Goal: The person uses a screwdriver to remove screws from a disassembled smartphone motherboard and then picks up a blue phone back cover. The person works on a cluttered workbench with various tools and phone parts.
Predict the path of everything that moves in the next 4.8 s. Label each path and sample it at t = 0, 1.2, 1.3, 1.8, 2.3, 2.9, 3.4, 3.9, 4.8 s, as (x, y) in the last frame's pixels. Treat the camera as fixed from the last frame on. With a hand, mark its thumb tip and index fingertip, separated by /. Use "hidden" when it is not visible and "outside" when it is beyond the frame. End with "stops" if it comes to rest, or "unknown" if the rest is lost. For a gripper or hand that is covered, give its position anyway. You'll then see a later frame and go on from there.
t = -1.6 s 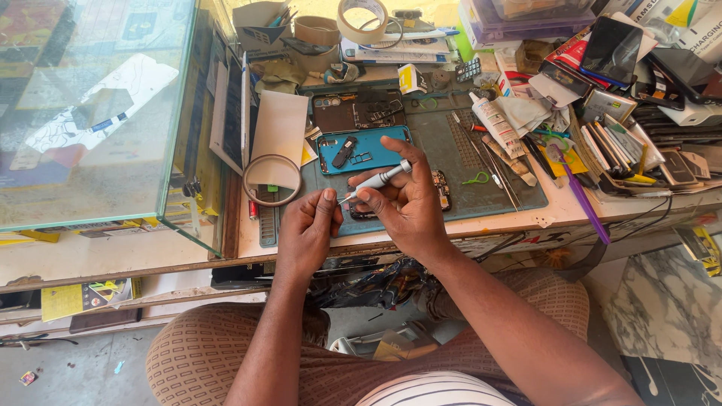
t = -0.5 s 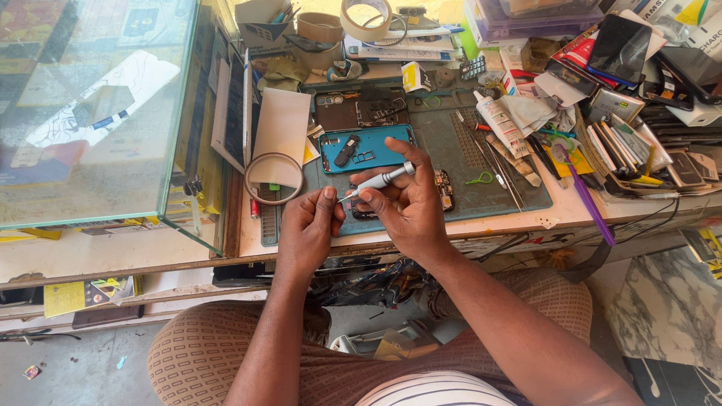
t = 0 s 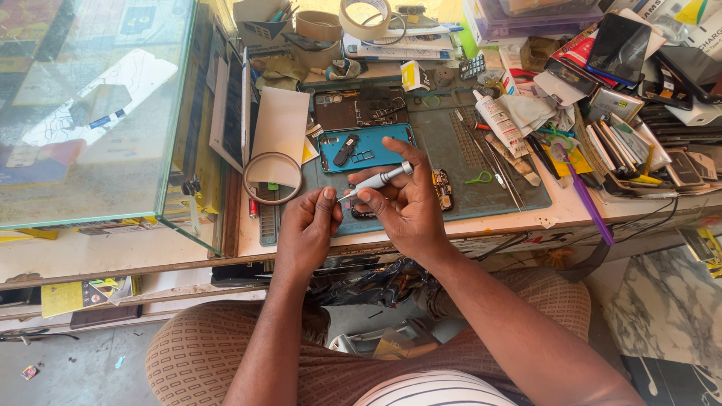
silver precision screwdriver: (379, 180) (379, 178) (379, 178) (382, 180) (379, 184) (380, 187) (360, 185) (354, 192) (348, 191)
left hand: (331, 188)/(339, 220) (333, 191)/(338, 221) (334, 191)/(337, 221) (334, 191)/(338, 221) (331, 190)/(338, 219) (323, 187)/(344, 211) (323, 212)/(341, 200) (328, 215)/(339, 205) (332, 217)/(339, 210)
right hand: (365, 192)/(386, 142) (366, 194)/(388, 134) (366, 193)/(389, 133) (367, 194)/(393, 139) (361, 199)/(388, 145) (364, 202)/(393, 150) (353, 203)/(350, 158) (347, 206)/(341, 162) (342, 202)/(332, 164)

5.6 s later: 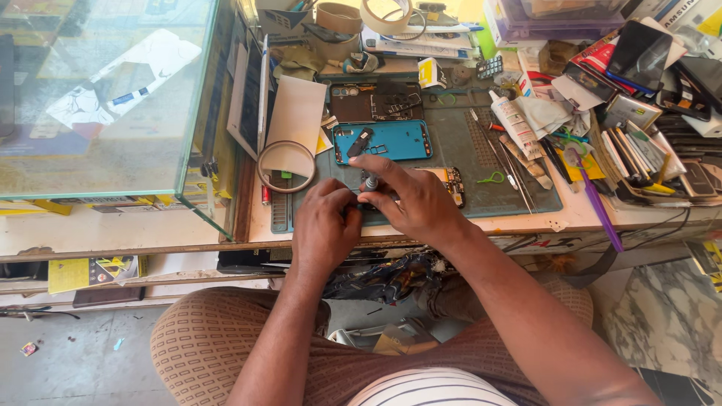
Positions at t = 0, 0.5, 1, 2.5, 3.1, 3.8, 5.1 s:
silver precision screwdriver: (369, 185) (456, 169) (497, 170) (500, 165) (506, 167) (512, 166) (495, 193)
small black phone speaker module: (360, 142) (360, 142) (360, 142) hidden hidden (353, 151) (450, 172)
left hand: (353, 208)/(350, 208) (359, 205)/(364, 200) (365, 208)/(357, 197) (400, 131)/(404, 134) (392, 123)/(386, 123) (363, 147)/(361, 138) (457, 164)/(446, 177)
right hand: (361, 199)/(357, 156) (438, 172)/(474, 134) (482, 171)/(520, 136) (485, 166)/(525, 131) (497, 165)/(540, 135) (506, 162)/(549, 135) (455, 202)/(457, 165)

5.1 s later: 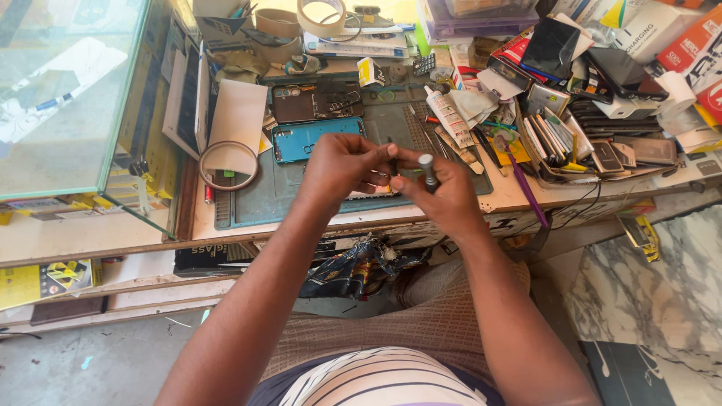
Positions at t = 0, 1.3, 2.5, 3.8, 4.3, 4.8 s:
silver precision screwdriver: (429, 173) (418, 192) (419, 190) (429, 196) (429, 178) (429, 165)
opened smartphone with exposed battery: (361, 184) (361, 184) (361, 184) (361, 184) (369, 164) (365, 144)
small black phone speaker module: (390, 157) (399, 170) (397, 175) (396, 170) (398, 163) (398, 143)
left hand: (392, 148)/(386, 162) (381, 197)/(372, 153) (384, 193)/(392, 167) (380, 192)/(390, 162) (382, 196)/(391, 135) (386, 174)/(385, 101)
right hand: (392, 183)/(394, 149) (407, 188)/(409, 173) (407, 190)/(410, 183) (410, 200)/(404, 184) (402, 183)/(415, 179) (398, 168)/(397, 165)

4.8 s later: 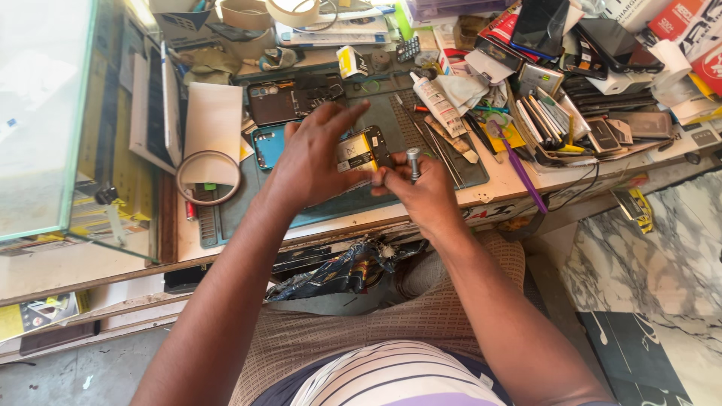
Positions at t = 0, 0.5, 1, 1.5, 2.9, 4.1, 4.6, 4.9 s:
silver precision screwdriver: (414, 165) (429, 149) (443, 160) (451, 169) (439, 178) (424, 170) (411, 165) (409, 166)
opened smartphone with exposed battery: (343, 156) (348, 162) (361, 172) (371, 175) (359, 181) (355, 188) (346, 183) (346, 183)
small black phone speaker module: (379, 145) (371, 128) (380, 136) (393, 142) (401, 164) (392, 176) stops
left hand: (370, 180)/(361, 102) (361, 131)/(366, 126) (369, 137)/(376, 130) (383, 150)/(384, 139) (367, 210)/(374, 147) (364, 209)/(387, 167) (361, 203)/(384, 166) (363, 200)/(385, 161)
right hand: (382, 171)/(381, 167) (390, 160)/(390, 138) (400, 167)/(405, 156) (410, 168)/(413, 154) (406, 178)/(402, 175) (397, 188)/(402, 181) (390, 193)/(384, 154) (391, 191)/(390, 160)

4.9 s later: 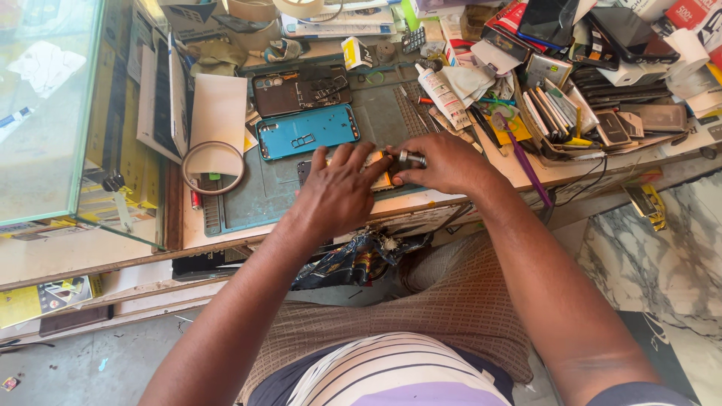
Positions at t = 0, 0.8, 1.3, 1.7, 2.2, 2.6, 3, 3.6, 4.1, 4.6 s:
silver precision screwdriver: (413, 159) (413, 72) (372, 67) (343, 86) (386, 72) (424, 107) (417, 111) (416, 112) (404, 121) (391, 121)
left hand: (365, 192)/(388, 154) (406, 228)/(394, 159) (404, 226)/(394, 168) (401, 224)/(395, 165) (403, 224)/(393, 168) stops
right hand: (395, 184)/(394, 153) (395, 81)/(393, 67) (357, 81)/(371, 46) (338, 101)/(338, 54) (370, 86)/(399, 37) (407, 115)/(438, 68) (402, 119)/(427, 74) (402, 122)/(424, 76) (389, 132)/(401, 91) (387, 132)/(381, 92)

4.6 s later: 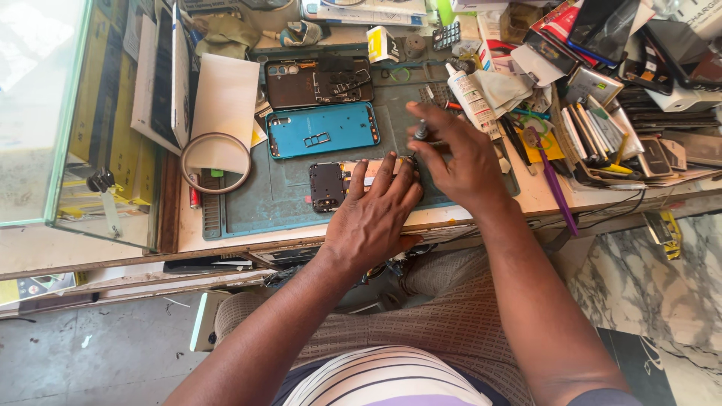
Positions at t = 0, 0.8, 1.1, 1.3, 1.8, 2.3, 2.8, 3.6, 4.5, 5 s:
silver precision screwdriver: (421, 132) (431, 123) (430, 128) (431, 126) (435, 124) (432, 123) (430, 123) (366, 92) (464, 154) (460, 155)
right hand: (414, 142)/(413, 100) (423, 137)/(427, 87) (417, 140)/(427, 95) (425, 139)/(427, 85) (423, 139)/(432, 85) (418, 137)/(423, 84) (416, 135)/(428, 87) (356, 106)/(362, 65) (453, 152)/(486, 115) (449, 154)/(478, 117)

